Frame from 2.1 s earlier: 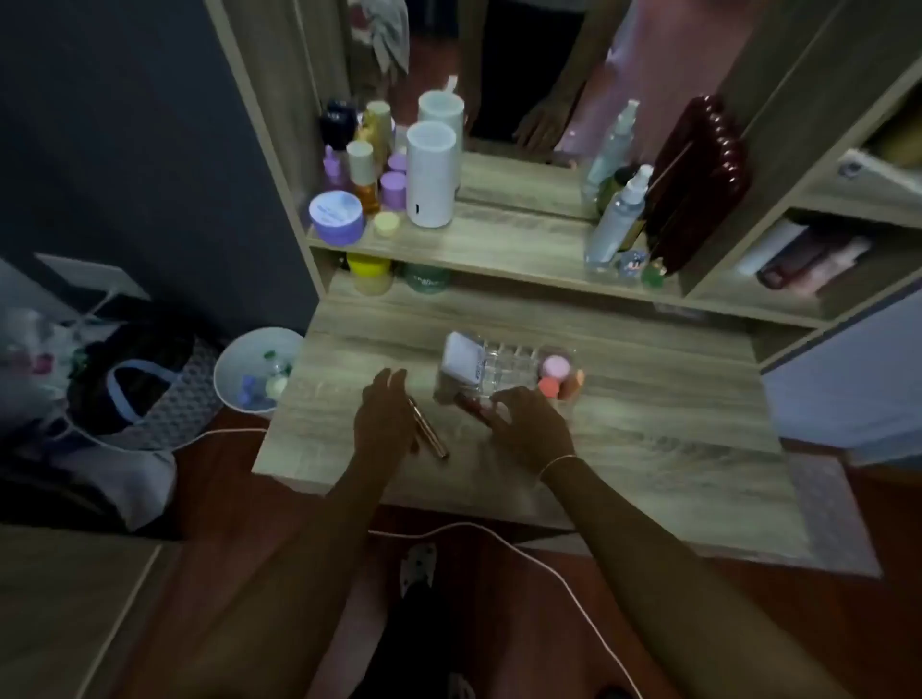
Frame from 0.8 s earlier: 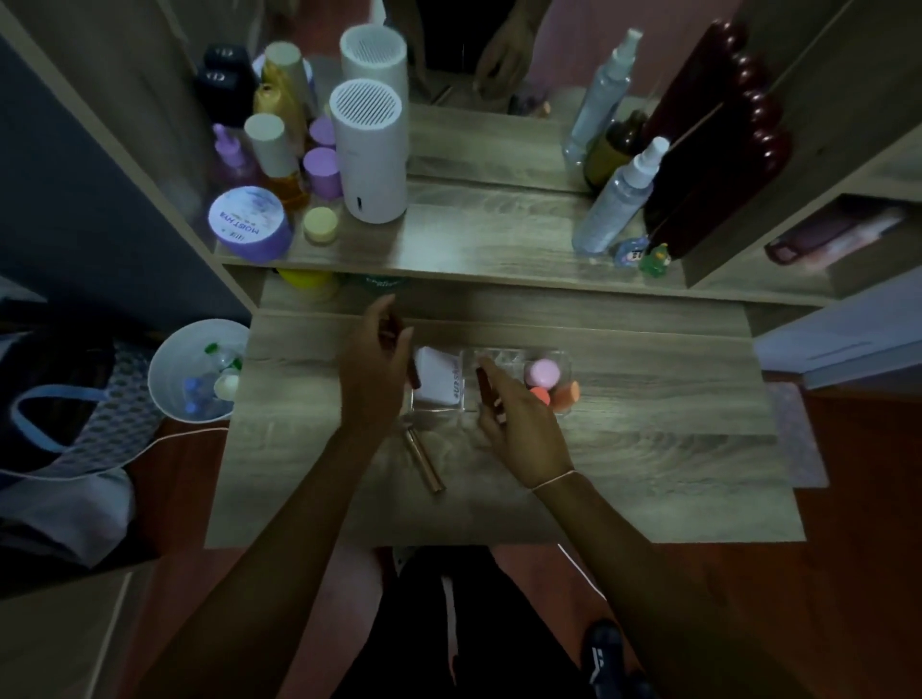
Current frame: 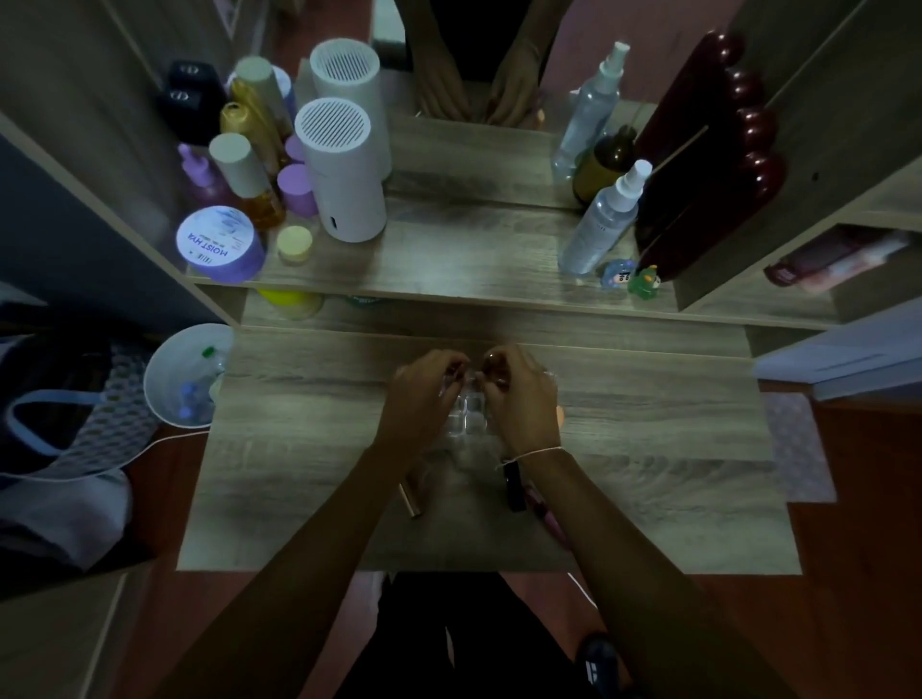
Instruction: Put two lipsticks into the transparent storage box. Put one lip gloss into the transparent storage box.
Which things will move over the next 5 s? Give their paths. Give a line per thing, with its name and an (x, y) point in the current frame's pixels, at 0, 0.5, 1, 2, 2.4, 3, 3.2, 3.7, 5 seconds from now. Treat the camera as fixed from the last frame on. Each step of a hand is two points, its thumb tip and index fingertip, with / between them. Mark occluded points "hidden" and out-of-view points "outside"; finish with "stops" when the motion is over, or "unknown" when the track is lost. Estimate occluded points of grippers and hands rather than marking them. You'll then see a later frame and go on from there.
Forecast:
black lipstick: (514, 486) (514, 486) (514, 486) (514, 486) (514, 486) (514, 472) (509, 469) (483, 457) (457, 403)
pink lip gloss tube: (547, 517) (547, 517) (547, 517) (547, 517) (547, 517) (561, 493) (568, 485) (524, 471) (506, 373)
left hand: (461, 377)/(464, 362) (458, 378)/(461, 358) (462, 385)/(456, 358) (465, 406)/(459, 373) (526, 468)/(536, 447) (520, 482)/(509, 454) (510, 476)/(506, 456) (489, 463)/(497, 429) (457, 409)/(455, 395)
right hand: (482, 381)/(485, 363) (478, 387)/(479, 367) (480, 389)/(480, 367) (498, 395)/(520, 351) (586, 446)/(597, 418) (558, 508)/(559, 476) (563, 496)/(570, 454) (509, 483)/(512, 441) (506, 391)/(498, 372)

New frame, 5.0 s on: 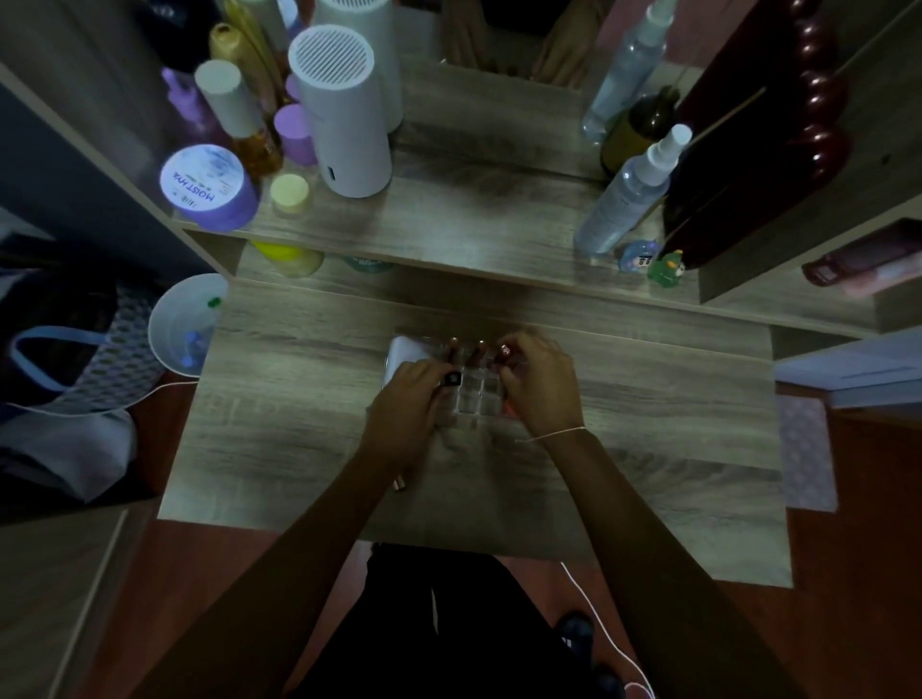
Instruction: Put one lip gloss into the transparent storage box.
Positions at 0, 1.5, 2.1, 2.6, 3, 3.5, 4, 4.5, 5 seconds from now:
gold lip gloss with clear cap: (399, 480) (399, 480) (399, 480) (399, 480) (399, 480) (399, 480) (399, 480) (374, 451) (485, 445)
left hand: (450, 386)/(451, 371) (458, 394)/(459, 352) (459, 379)/(461, 329) (462, 349)/(478, 314) (456, 352)/(463, 323) (424, 359)/(419, 320) (335, 443)/(327, 409) (344, 455)/(324, 418) (434, 479)/(434, 431)
right hand: (504, 372)/(498, 351) (509, 373)/(513, 320) (490, 389)/(487, 334) (490, 386)/(489, 330) (489, 386)/(491, 333) (489, 401)/(489, 350) (393, 454)/(390, 426) (385, 448)/(389, 418) (473, 448)/(488, 441)

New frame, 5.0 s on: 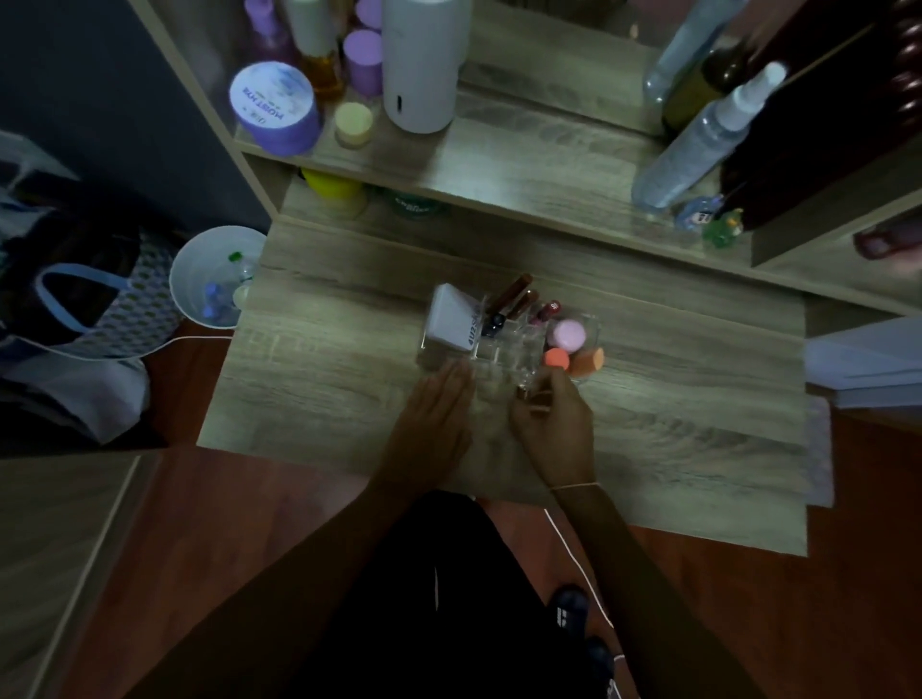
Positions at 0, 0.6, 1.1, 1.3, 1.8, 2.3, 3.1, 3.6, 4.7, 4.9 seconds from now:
gold lip gloss with clear cap: (530, 389) (531, 335) (524, 325) stops
left hand: (469, 427)/(470, 381) (483, 411)/(476, 364) (483, 412)/(476, 364) (482, 410)/(476, 363) (475, 347)/(481, 334) (530, 266)/(524, 263) (505, 289)/(504, 285) (504, 283)/(502, 283) (455, 320)/(451, 274) (414, 351)/(409, 319)
right hand: (512, 396)/(528, 390) (514, 342)/(527, 336) (510, 333)/(527, 329) (507, 333)/(530, 325) (563, 308)/(562, 303) (552, 283)/(549, 281) (568, 289)/(562, 284) (575, 303)/(570, 296) (582, 323)/(585, 296) (606, 378)/(601, 365)

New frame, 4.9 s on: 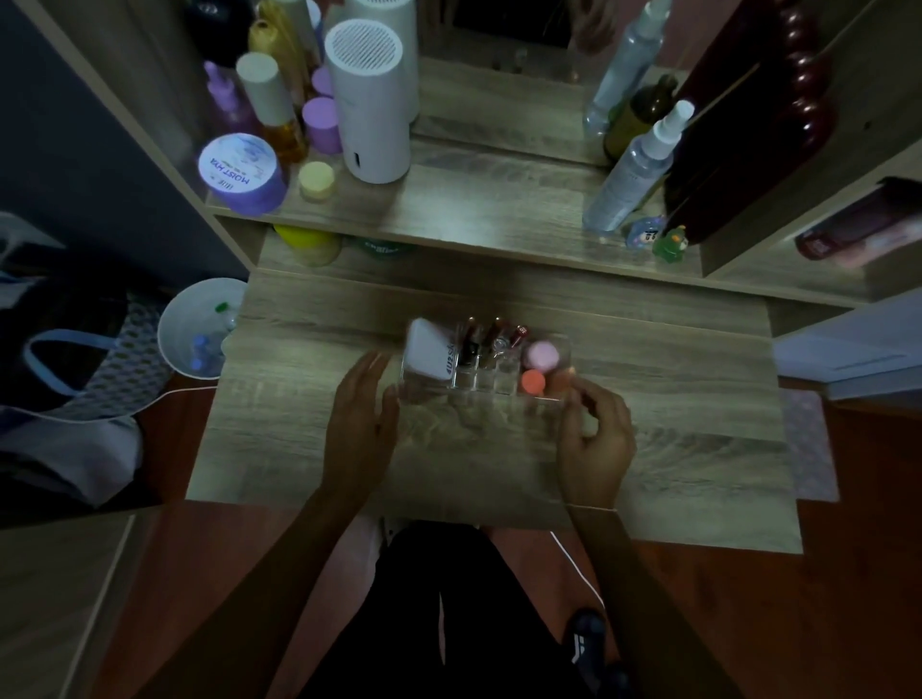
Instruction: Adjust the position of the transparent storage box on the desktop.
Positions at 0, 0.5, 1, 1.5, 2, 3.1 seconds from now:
transparent storage box: (487, 365) (486, 362) (495, 362) (548, 368) (586, 375) (657, 351)
slim brown lipstick: (468, 330) (469, 329) (477, 329) (531, 334) (569, 344) (647, 320)
slim brown lipstick: (493, 331) (491, 331) (499, 331) (557, 338) (598, 348) (676, 322)
black lipstick: (470, 352) (469, 349) (476, 349) (531, 352) (573, 365) (646, 339)
pink lip gloss tube: (517, 337) (517, 336) (525, 335) (583, 342) (619, 351) (693, 325)
gold lip gloss with clear cap: (498, 347) (497, 346) (507, 346) (562, 353) (600, 363) (671, 339)
left hand: (392, 385)/(385, 355) (398, 367)/(397, 349) (409, 369)/(412, 350) (462, 372)/(465, 353) (506, 418)/(499, 372) (590, 385)/(578, 339)
right hand: (578, 394)/(573, 381) (566, 394)/(561, 390) (573, 394)/(573, 388) (623, 404)/(623, 400) (667, 411)/(660, 402) (735, 389)/(724, 382)

